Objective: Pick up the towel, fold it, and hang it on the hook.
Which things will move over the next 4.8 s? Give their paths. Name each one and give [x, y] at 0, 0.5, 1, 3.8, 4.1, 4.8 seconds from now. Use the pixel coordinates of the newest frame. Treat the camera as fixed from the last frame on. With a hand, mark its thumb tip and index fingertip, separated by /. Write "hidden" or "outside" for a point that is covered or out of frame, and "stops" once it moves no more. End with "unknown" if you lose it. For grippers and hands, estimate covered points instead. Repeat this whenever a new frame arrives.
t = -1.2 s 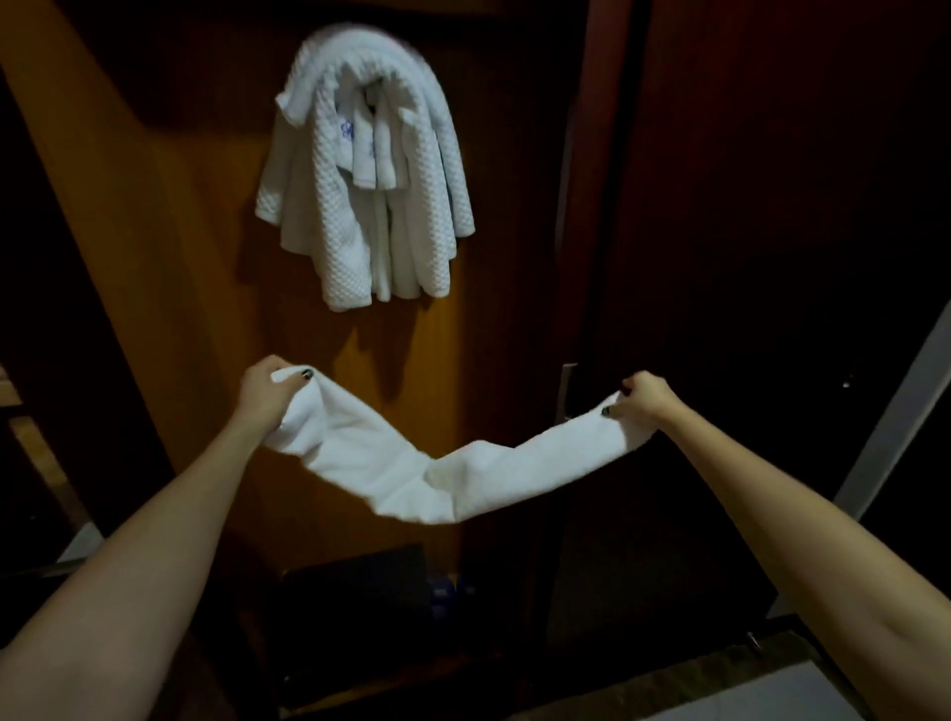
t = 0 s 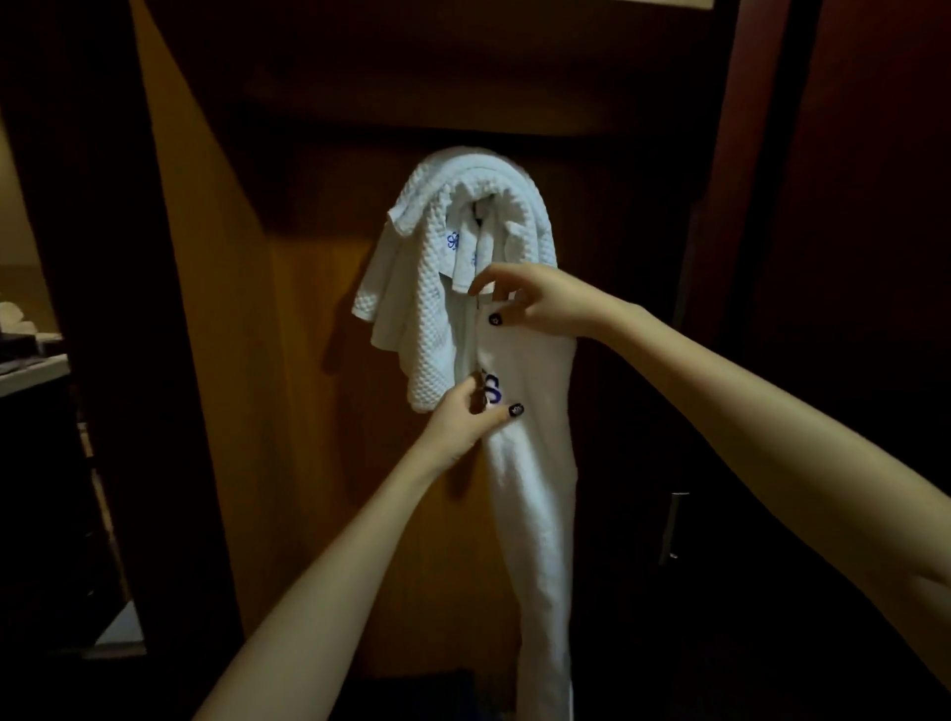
white towel with blue logo: [535, 513] [451, 372] [381, 303] hidden [477, 153] [479, 152]
right hand: [497, 314]/[471, 294] [527, 176]/[517, 150] [567, 193]/[550, 184] unknown

